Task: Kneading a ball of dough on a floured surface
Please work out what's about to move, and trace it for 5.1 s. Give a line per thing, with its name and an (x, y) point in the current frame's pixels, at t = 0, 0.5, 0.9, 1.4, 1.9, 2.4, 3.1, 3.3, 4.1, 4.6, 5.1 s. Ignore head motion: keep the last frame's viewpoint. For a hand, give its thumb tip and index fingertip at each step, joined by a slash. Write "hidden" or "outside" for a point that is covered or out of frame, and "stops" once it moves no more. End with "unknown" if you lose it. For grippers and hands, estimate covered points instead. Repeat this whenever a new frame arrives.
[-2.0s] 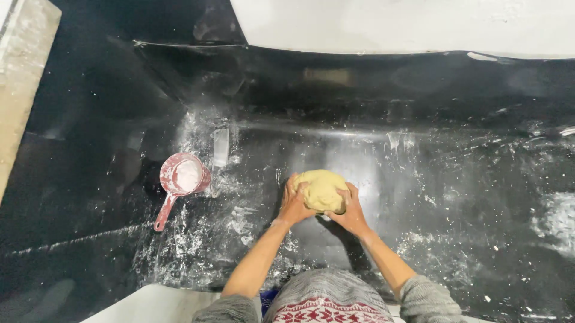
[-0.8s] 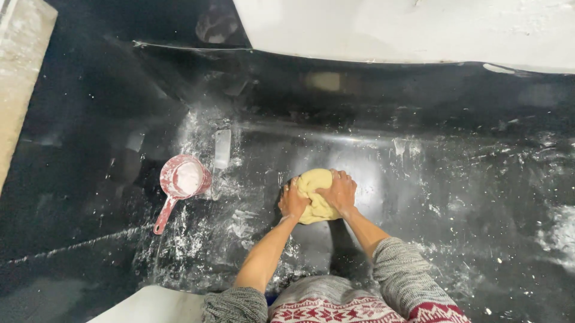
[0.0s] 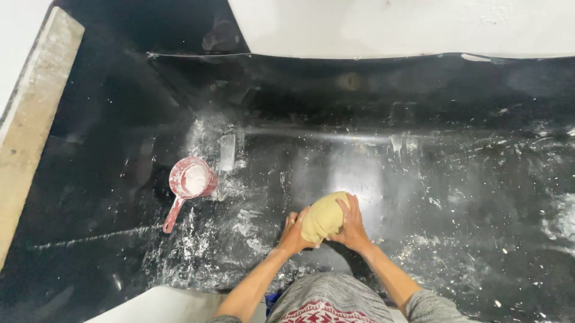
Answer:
ball of yellow dough: (323, 216) (314, 201) (321, 197) (323, 208) (318, 196) (312, 182) (311, 184) (311, 191) (314, 213) (315, 202) (317, 206)
left hand: (317, 249)/(308, 207) (315, 205)/(292, 192) (315, 205)/(309, 178) (319, 223)/(324, 195) (310, 203)/(315, 181) (309, 181)/(306, 158) (307, 181)/(302, 167) (303, 195)/(303, 182) (291, 205)/(294, 194) (291, 189)/(292, 189) (312, 186)/(307, 190)
right hand: (326, 239)/(337, 197) (317, 202)/(324, 173) (326, 210)/(344, 183) (312, 222)/(324, 187) (309, 200)/(320, 177) (305, 163)/(317, 159) (321, 167)/(318, 164) (322, 194)/(322, 183) (327, 199)/(329, 192) (330, 177)/(330, 181) (332, 177)/(332, 180)

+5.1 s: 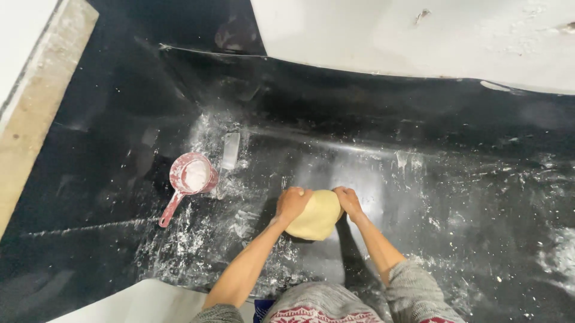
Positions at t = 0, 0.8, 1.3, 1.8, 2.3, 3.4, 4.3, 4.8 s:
ball of yellow dough: (315, 214) (325, 215) (322, 197) (324, 210) (330, 216) (325, 208) (308, 205) (306, 192)
left hand: (312, 194)/(306, 197) (316, 198)/(314, 197) (307, 171)/(307, 173) (315, 193)/(313, 188) (319, 198)/(317, 196) (326, 190)/(320, 195) (322, 202)/(316, 204) (307, 166)/(305, 169)
right hand: (333, 187)/(333, 189) (326, 188)/(324, 185) (322, 162)/(322, 165) (334, 185)/(334, 185) (332, 198)/(341, 191) (341, 181)/(340, 187) (328, 186)/(329, 185) (311, 154)/(313, 159)

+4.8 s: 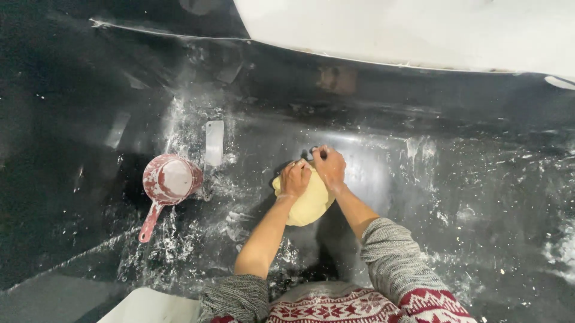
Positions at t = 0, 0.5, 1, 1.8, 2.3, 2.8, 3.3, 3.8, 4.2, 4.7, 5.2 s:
ball of yellow dough: (307, 196) (311, 203) (318, 223) (296, 194) (309, 212) (316, 227) (311, 208) (312, 207) (321, 218) (322, 204) (322, 187)
left hand: (308, 166)/(305, 168) (315, 183)/(304, 174) (318, 218)/(314, 192) (279, 166)/(276, 162) (307, 194)/(302, 181) (314, 256)/(299, 212) (311, 227)/(291, 193) (310, 219)/(290, 190) (314, 237)/(300, 202) (320, 209)/(313, 195) (318, 173)/(313, 160)
right hand: (313, 149)/(315, 154) (327, 176)/(330, 177) (341, 234)/(342, 229) (276, 164)/(279, 163) (311, 203)/(311, 186) (302, 249)/(335, 204) (305, 201)/(322, 181) (313, 192)/(328, 188) (332, 215)/(345, 198) (323, 201)/(331, 182) (325, 165)/(332, 154)

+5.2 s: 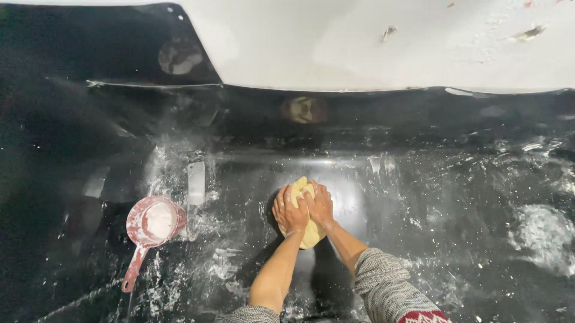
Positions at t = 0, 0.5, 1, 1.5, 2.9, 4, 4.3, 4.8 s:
ball of yellow dough: (304, 210) (303, 221) (315, 256) (303, 232) (310, 257) (306, 236) (310, 253) (304, 235)
left hand: (298, 197)/(291, 185) (298, 213)/(293, 204) (309, 289)/(305, 229) (299, 243)/(288, 210) (308, 290)/(298, 235) (300, 227)/(291, 210) (329, 267)/(312, 236) (307, 226)/(292, 208)
right hand: (303, 191)/(308, 180) (308, 213)/(309, 206) (311, 290)/(326, 231) (305, 245)/(309, 210) (315, 280)/(318, 231) (313, 229)/(322, 217) (326, 259)/(334, 253) (309, 246)/(314, 219)

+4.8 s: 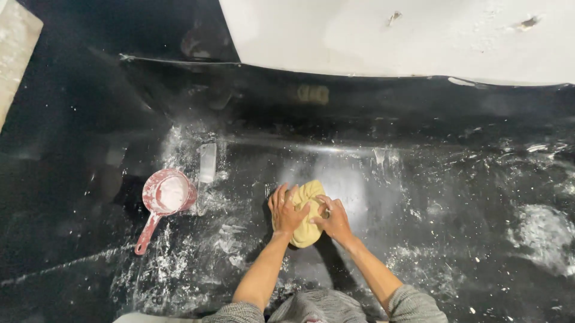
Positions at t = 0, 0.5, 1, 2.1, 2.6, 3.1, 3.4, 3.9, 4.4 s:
ball of yellow dough: (306, 213) (295, 199) (305, 210) (286, 193) (297, 205) (300, 205) (294, 190) (295, 183) (310, 213)
left hand: (310, 204)/(297, 186) (281, 175)/(280, 175) (325, 223)/(316, 199) (266, 169)/(269, 171) (291, 194)/(279, 183) (301, 195)/(287, 180) (290, 176)/(282, 170) (285, 159)/(277, 163) (313, 250)/(311, 210)
right hand: (311, 222)/(317, 198) (292, 172)/(298, 172) (326, 201)/(330, 204) (284, 175)/(290, 170) (303, 192)/(313, 197) (289, 242)/(316, 206) (287, 223)/(301, 180) (284, 187)/(299, 169) (309, 215)/(319, 222)

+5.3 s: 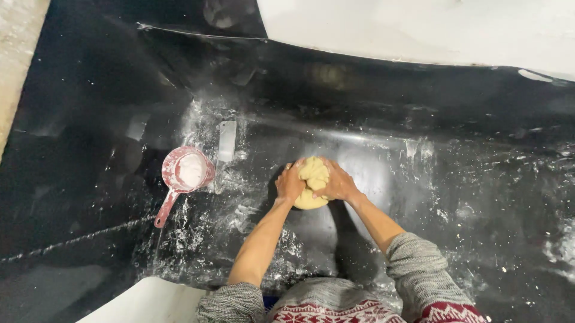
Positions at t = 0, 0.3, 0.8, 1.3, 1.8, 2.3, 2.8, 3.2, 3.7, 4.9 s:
ball of yellow dough: (312, 183) (309, 172) (311, 204) (315, 217) (303, 188) (307, 187) (312, 212) (327, 204) (335, 223) (329, 181)
left hand: (301, 180)/(303, 158) (297, 165)/(295, 148) (305, 219)/(303, 182) (301, 206)/(304, 195) (285, 162)/(286, 162) (292, 163)/(291, 163) (307, 210)/(293, 193) (329, 208)/(329, 184) (332, 205)/(332, 202) (321, 149)/(316, 152)
right hand: (312, 199)/(319, 159) (305, 172)/(314, 148) (317, 222)/(320, 197) (315, 214)/(326, 196) (303, 167)/(307, 164) (317, 161)/(317, 166) (335, 207)/(338, 202) (353, 195)/(346, 197) (347, 204)/(342, 201) (338, 143)/(340, 149)

